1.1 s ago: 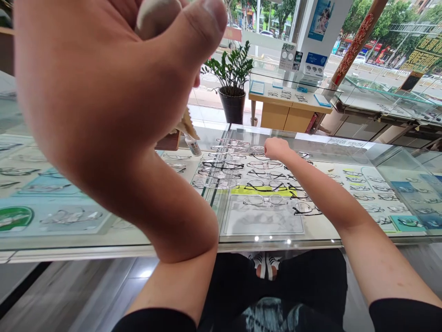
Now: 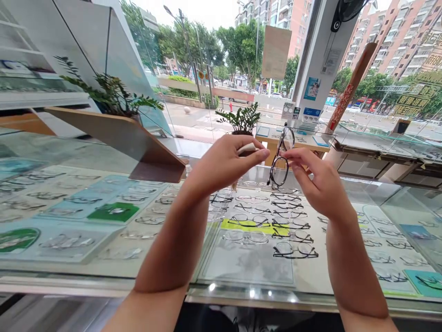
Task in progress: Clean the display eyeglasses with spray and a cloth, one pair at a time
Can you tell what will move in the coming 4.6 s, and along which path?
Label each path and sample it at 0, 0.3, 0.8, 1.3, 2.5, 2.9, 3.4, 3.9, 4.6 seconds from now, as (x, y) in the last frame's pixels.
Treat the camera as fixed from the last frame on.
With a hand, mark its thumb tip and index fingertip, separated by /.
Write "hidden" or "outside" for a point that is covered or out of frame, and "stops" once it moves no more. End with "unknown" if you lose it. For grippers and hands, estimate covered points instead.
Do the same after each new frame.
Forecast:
black round-framed eyeglasses: (282, 155) (280, 154) (288, 151) (294, 156) (295, 158) (297, 155) (322, 139) (332, 135) (323, 143)
beige cleaning cloth: (245, 150) (251, 155) (257, 154) (252, 145) (247, 143) (249, 143) (258, 148) (251, 148) (186, 171)
left hand: (272, 154)/(264, 161) (280, 158)/(271, 160) (287, 155)/(275, 158) (270, 147)/(265, 150) (273, 142)/(257, 141) (267, 143)/(252, 124) (266, 153)/(258, 129) (263, 147)/(260, 133) (197, 166)/(185, 166)
right hand: (292, 163)/(279, 157) (290, 168)/(275, 158) (288, 154)/(287, 152) (296, 154)/(297, 160) (295, 155)/(301, 161) (298, 153)/(300, 159) (325, 141)/(313, 141) (332, 136)/(329, 138) (326, 144)/(322, 143)

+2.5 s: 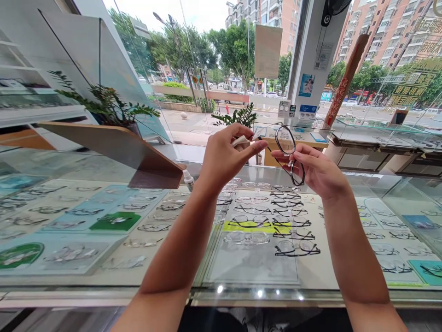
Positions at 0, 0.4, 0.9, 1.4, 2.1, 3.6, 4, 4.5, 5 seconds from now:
black round-framed eyeglasses: (290, 155) (291, 152) (315, 134) (325, 130) (317, 139) (272, 194) (266, 201) (272, 193) (275, 191)
beige cleaning cloth: (242, 144) (243, 144) (253, 148) (245, 148) (184, 176) (245, 208) hidden hidden hidden
small white spray bottle: (189, 180) (189, 180) (189, 180) (189, 180) (193, 180) (246, 193) (249, 194) (249, 196) (254, 202)
left hand: (267, 141)/(252, 141) (262, 142)/(245, 124) (262, 152)/(252, 129) (257, 146)/(253, 133) (195, 170)/(184, 171) (244, 177)/(253, 198) (259, 189)/(253, 197) (260, 190)/(255, 198) (267, 199)/(259, 203)
right hand: (289, 152)/(296, 158) (292, 150)/(295, 156) (318, 136)/(307, 137) (325, 131)/(323, 133) (320, 139)/(315, 138) (269, 195)/(275, 199) (263, 202)/(269, 204) (272, 193)/(276, 197) (275, 189)/(279, 194)

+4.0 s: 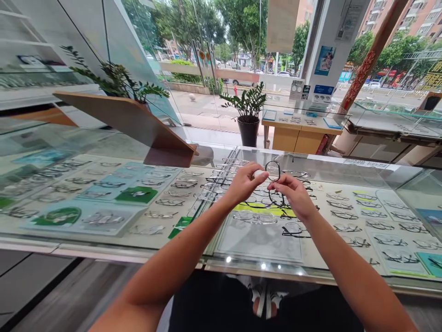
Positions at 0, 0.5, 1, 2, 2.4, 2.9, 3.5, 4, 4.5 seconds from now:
black round-framed eyeglasses: (275, 184) (282, 176) (285, 174) (292, 170) (292, 172) (289, 172) (292, 172) (294, 171) (305, 167)
beige cleaning cloth: hidden hidden hidden (188, 153) (193, 157) (200, 163) (248, 168) (274, 193) (275, 195)
small white spray bottle: (258, 175) (259, 177) (263, 183) (187, 148) (196, 157) (196, 159) stops
left hand: (268, 171)/(262, 180) (270, 172)/(264, 181) (276, 181)/(267, 185) (196, 151)/(193, 154) (206, 163)/(199, 162) (203, 147)/(190, 155) (252, 164)/(245, 162) (276, 177)/(268, 179) (275, 175)/(264, 180)
right hand: (273, 184)/(279, 187) (282, 176)/(286, 180) (285, 172)/(289, 178) (294, 169)/(296, 172) (292, 170)/(294, 173) (292, 170)/(294, 173) (294, 169)/(295, 174) (295, 170)/(296, 176) (306, 167)/(306, 170)

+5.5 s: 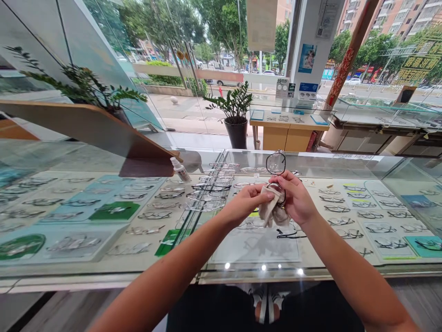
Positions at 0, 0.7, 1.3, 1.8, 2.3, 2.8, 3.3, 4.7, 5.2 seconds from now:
black round-framed eyeglasses: (276, 176) (278, 174) (274, 177) (273, 178) (272, 176) (260, 167) (254, 165) hidden (262, 170)
beige cleaning cloth: (273, 206) (271, 201) (269, 203) (266, 203) (262, 200) (251, 189) (248, 187) hidden (258, 194)
left hand: (277, 194)/(276, 196) (278, 199)/(277, 200) (278, 201)/(273, 204) (277, 201)/(277, 190) (276, 195)/(269, 193) (264, 177)/(256, 183) (253, 167)/(247, 185) unknown
right hand: (278, 177)/(280, 180) (279, 176)/(281, 177) (275, 178)/(276, 179) (274, 181)/(275, 181) (275, 177)/(275, 178) (322, 155)/(326, 164) (324, 157)/(329, 176) (318, 153)/(327, 173) (278, 172)/(286, 190)

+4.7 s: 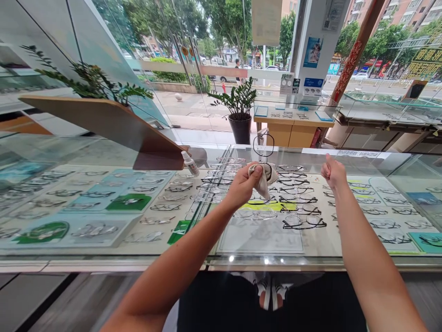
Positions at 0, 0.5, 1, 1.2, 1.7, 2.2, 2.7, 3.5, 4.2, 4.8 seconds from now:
black round-framed eyeglasses: hidden (269, 164) (269, 168) (272, 171) (276, 173) (271, 168) (272, 171) (287, 169) (275, 188) (277, 189)
beige cleaning cloth: hidden (265, 187) (263, 191) (265, 194) (270, 196) (263, 192) (264, 193) (262, 192) (259, 185) (262, 188)
right hand: (323, 149)/(332, 168) (285, 166)/(291, 184) (281, 171)/(286, 186) (281, 172)/(285, 185) (277, 174)/(277, 178) (287, 177)/(290, 179) (284, 178)/(289, 183) (289, 168)/(288, 173) (274, 187)/(277, 191) (276, 188)/(279, 193)

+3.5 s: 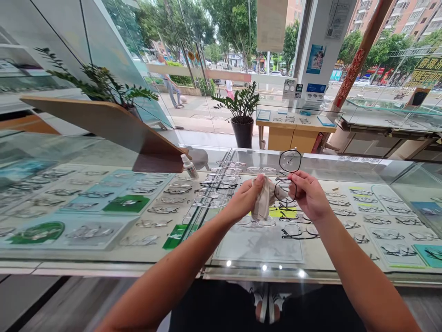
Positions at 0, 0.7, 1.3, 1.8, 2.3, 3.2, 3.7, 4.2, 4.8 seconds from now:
black round-framed eyeglasses: (288, 175) (275, 195) (276, 196) (278, 196) (273, 197) (272, 194) (270, 195) (263, 193) (271, 196)
beige cleaning cloth: (262, 198) (259, 191) (262, 194) (263, 194) (264, 189) (262, 189) (262, 190) (256, 188) (262, 193)
left hand: (266, 173)/(266, 194) (266, 173)/(267, 185) (277, 194)/(273, 188) (266, 179)/(268, 192) (278, 199)/(272, 186) (260, 173)/(267, 179) (271, 187)/(269, 177) (264, 173)/(255, 184) (275, 194)/(271, 179)
right hand: (290, 175)/(288, 180) (274, 194)/(277, 198) (276, 195)/(278, 200) (278, 195)/(280, 199) (273, 199)/(276, 202) (294, 187)/(297, 193) (295, 183)/(300, 188) (272, 196)/(270, 202) (271, 194)/(270, 197)

